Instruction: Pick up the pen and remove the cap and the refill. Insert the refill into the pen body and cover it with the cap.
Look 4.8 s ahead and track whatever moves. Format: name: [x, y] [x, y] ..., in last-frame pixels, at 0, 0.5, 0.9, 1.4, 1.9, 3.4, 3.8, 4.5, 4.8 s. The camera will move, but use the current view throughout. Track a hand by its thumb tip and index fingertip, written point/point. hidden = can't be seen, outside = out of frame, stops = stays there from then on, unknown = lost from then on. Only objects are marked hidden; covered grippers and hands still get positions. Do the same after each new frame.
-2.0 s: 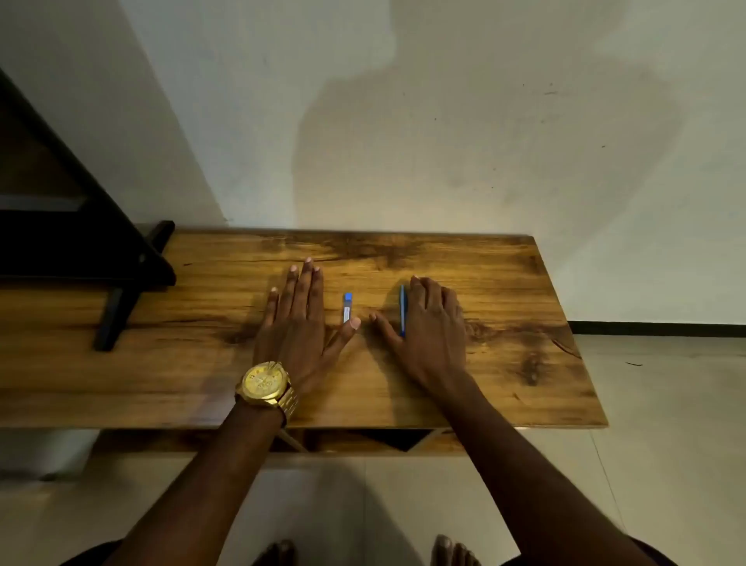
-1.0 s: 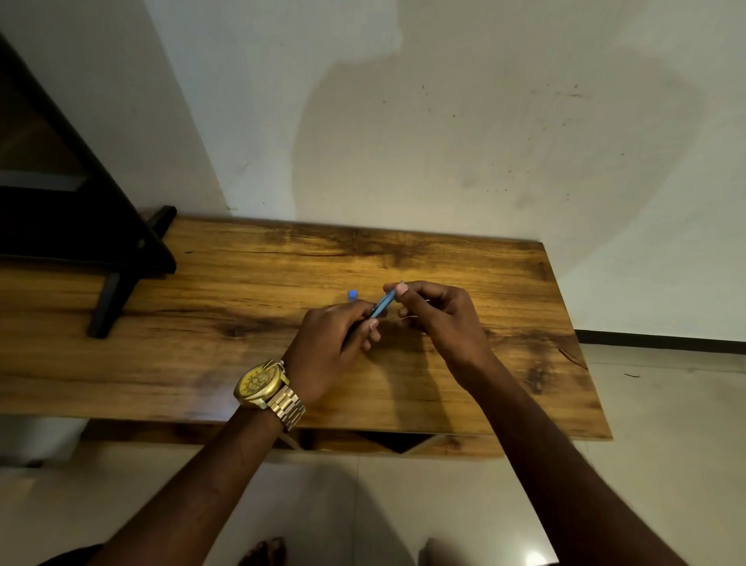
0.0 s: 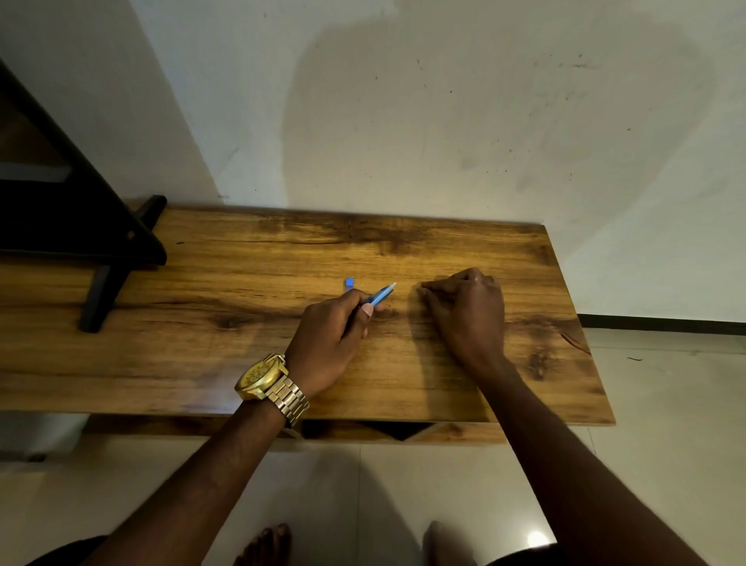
blue mechanical pencil: [366, 307] [365, 302] [369, 306] [369, 308] [371, 308] [404, 342] stops
translucent lead refill tube: [347, 296] [347, 296] [347, 296] [347, 296] [347, 296] [347, 296] [337, 323] [362, 340] [374, 320]
small blue square tube cap: [349, 282] [349, 282] [349, 282] [349, 282] [349, 282] [349, 282] [353, 302] [383, 297] [396, 291]
tiny white eraser plug: [394, 285] [391, 279] [397, 284] [417, 287] [435, 290] stops
left hand: [368, 302]/[380, 302] [366, 297]/[378, 297] [370, 302]/[377, 302] [370, 303]/[383, 302] [373, 302]/[381, 301] [355, 302]/[329, 306] [344, 321]/[328, 320] [367, 328]/[360, 322] [375, 320]/[375, 309]
right hand: [425, 287]/[429, 279] [424, 263]/[422, 264] [404, 286]/[401, 285] [452, 271]/[452, 270] [458, 259]/[446, 260] [477, 247]/[466, 264] [465, 256]/[453, 274] [385, 302]/[384, 301] [404, 291]/[399, 295]

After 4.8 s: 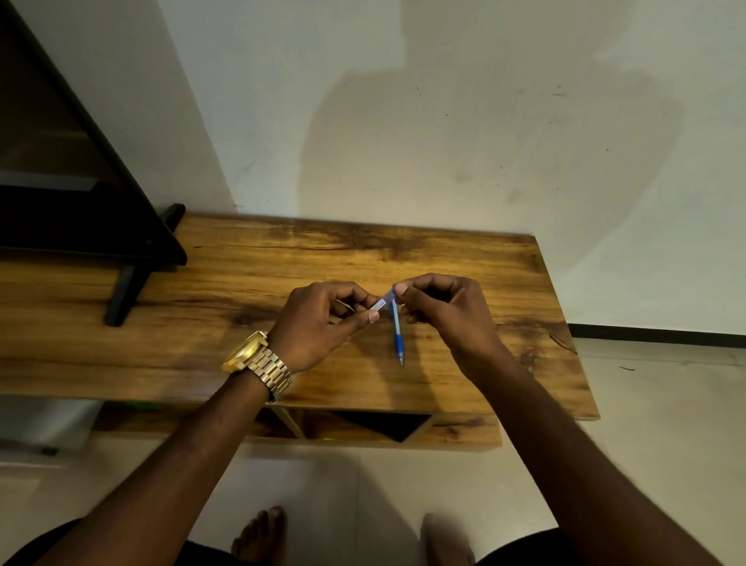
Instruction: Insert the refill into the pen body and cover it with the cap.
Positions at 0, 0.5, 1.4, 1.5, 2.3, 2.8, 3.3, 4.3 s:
translucent lead refill tube: [378, 305] [360, 290] [430, 314] [432, 312] [363, 273] [345, 308] hidden hidden
small blue square tube cap: [396, 289] hidden hidden hidden [431, 318] stops
thin pencil lead: hidden hidden hidden hidden [472, 292] [462, 294] [430, 277] hidden
left hand: [377, 317]/[377, 307] [357, 302]/[356, 295] [430, 311]/[431, 305] [436, 307]/[431, 302] [359, 273]/[354, 268] [339, 304]/[333, 306] [419, 310]/[418, 291] [398, 297]/[384, 295]
right hand: [403, 291]/[399, 294] [436, 313]/[436, 312] [475, 269]/[408, 248] [474, 274]/[413, 252] [501, 273]/[448, 248] [511, 262]/[441, 248] [485, 258]/[409, 258] [430, 273]/[427, 274]

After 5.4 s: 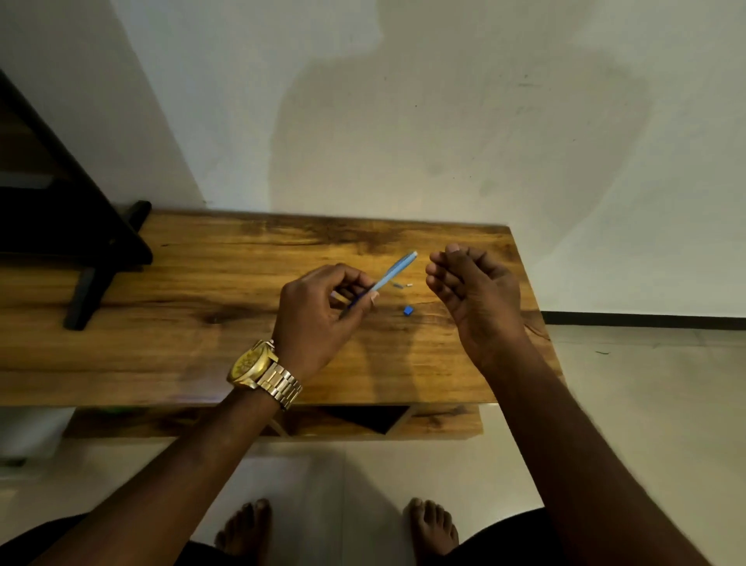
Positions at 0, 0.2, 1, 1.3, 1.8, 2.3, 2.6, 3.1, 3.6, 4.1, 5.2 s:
blue mechanical pencil: [380, 282] [370, 280] [376, 275] [376, 279] [385, 288] [359, 271] [354, 273] [353, 273] [352, 281] [352, 280] [350, 268]
tiny white eraser plug: [409, 286] [409, 286] [409, 286] [409, 286] [409, 286] [409, 286] [407, 262] [403, 225] [384, 246] [386, 246] [360, 228]
left hand: [372, 295]/[368, 285] [367, 289]/[362, 279] [367, 288]/[361, 276] [370, 291]/[364, 279] [384, 308]/[379, 294] [359, 285]/[352, 274] [358, 287]/[350, 276] [355, 290]/[347, 278] [353, 293]/[346, 280] [350, 292]/[343, 278] [351, 285]/[344, 275]
right hand: [450, 253]/[446, 255] [436, 248]/[433, 248] [433, 245]/[431, 245] [422, 254]/[420, 254] [407, 268]/[406, 254] [433, 276]/[429, 266] [411, 282]/[408, 273] [408, 229]/[402, 231] [394, 246]/[387, 246] [394, 249]/[387, 250] [400, 286]/[398, 281]

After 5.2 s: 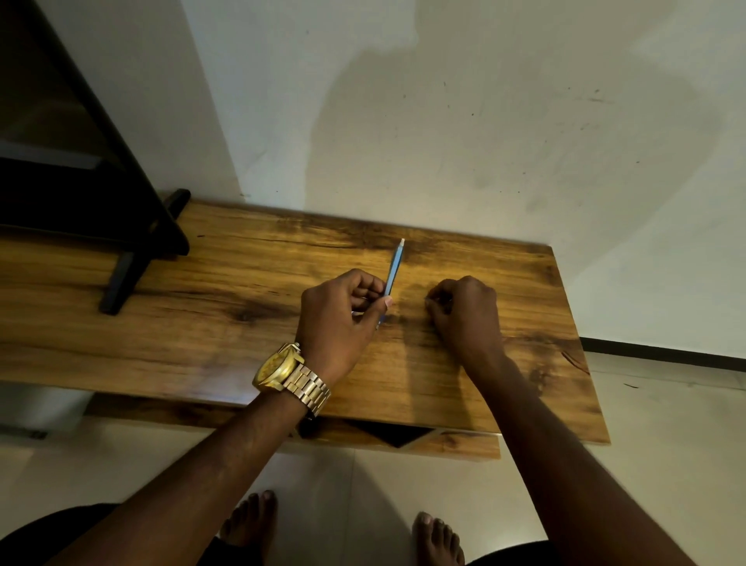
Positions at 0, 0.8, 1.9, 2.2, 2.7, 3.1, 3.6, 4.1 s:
blue mechanical pencil: [390, 282] [400, 289] [402, 301] [402, 305] [393, 310] [391, 323] [385, 326] [385, 326]
small translucent pencil end cap: hidden [439, 256] [440, 277] [439, 280] [406, 274] [402, 292] stops
tiny white eraser plug: [402, 240] [427, 254] hidden hidden hidden hidden hidden hidden
left hand: [388, 299]/[381, 288] [398, 307]/[391, 292] [395, 314]/[392, 299] [398, 316]/[395, 302] [398, 320]/[387, 316] [402, 330]/[383, 333] [360, 313]/[344, 303] [349, 315]/[340, 310]
right hand: [432, 301]/[430, 296] [449, 265]/[447, 253] [450, 277]/[449, 273] [449, 281]/[448, 275] [456, 288]/[457, 291] [449, 321]/[450, 318] [447, 319]/[447, 318] [441, 330]/[444, 331]

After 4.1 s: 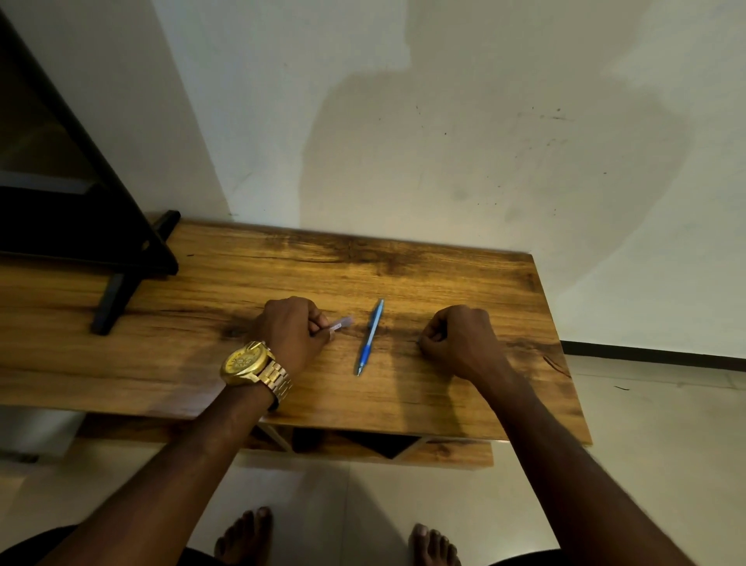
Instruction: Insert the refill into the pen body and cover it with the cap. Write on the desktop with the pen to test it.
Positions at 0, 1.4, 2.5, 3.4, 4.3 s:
blue mechanical pencil: [371, 336] [371, 336] [371, 336] [411, 249] [465, 273]
translucent lead refill tube: [335, 327] [382, 300] [320, 320] [315, 321] [312, 323]
small blue square tube cap: hidden [405, 287] [329, 309] stops
small translucent pencil end cap: [381, 302] [381, 302] [381, 302] [465, 244] [512, 242]
left hand: [334, 328]/[326, 324] [372, 311]/[368, 301] [322, 323]/[314, 320] [332, 323]/[317, 300] [384, 390]/[388, 332]
right hand: [425, 340]/[427, 340] [410, 293]/[410, 287] [392, 311]/[381, 295] [450, 245]/[442, 242] [508, 231]/[480, 279]

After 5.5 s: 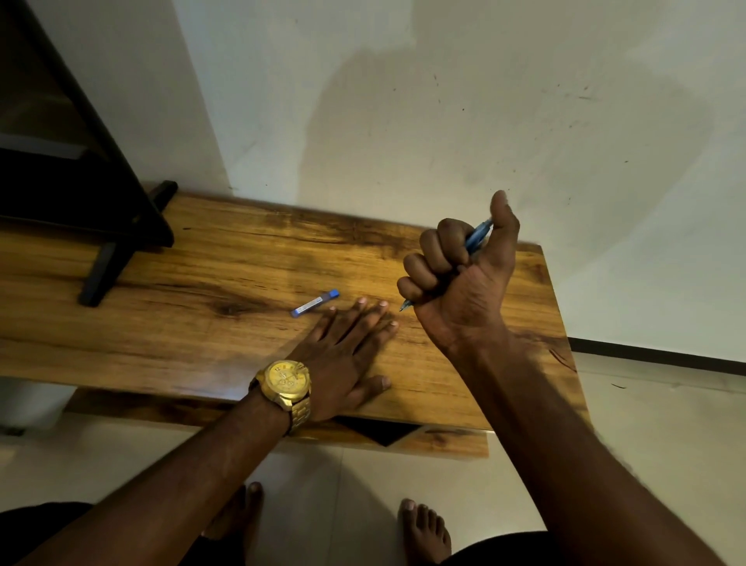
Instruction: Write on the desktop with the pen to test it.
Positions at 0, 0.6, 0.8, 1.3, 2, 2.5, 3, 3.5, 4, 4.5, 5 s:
blue mechanical pencil: [449, 264] [483, 268] [490, 274] [495, 275] [493, 276] [501, 275] [507, 271] [512, 270] [510, 270] [513, 271] [507, 269]
small translucent pencil end cap: [490, 222] [537, 228] [542, 237] [545, 239] [542, 234] [550, 232] [563, 228] [570, 228] [566, 227] [568, 230] [557, 225]
right hand: [484, 199]/[465, 266] [535, 206]/[508, 270] [537, 217]/[513, 277] [542, 219]/[521, 277] [530, 220]/[516, 275] [539, 220]/[524, 274] [549, 218]/[530, 271] [556, 218]/[536, 270] [553, 218]/[535, 270] [553, 220]/[536, 270] [561, 218]/[524, 266]

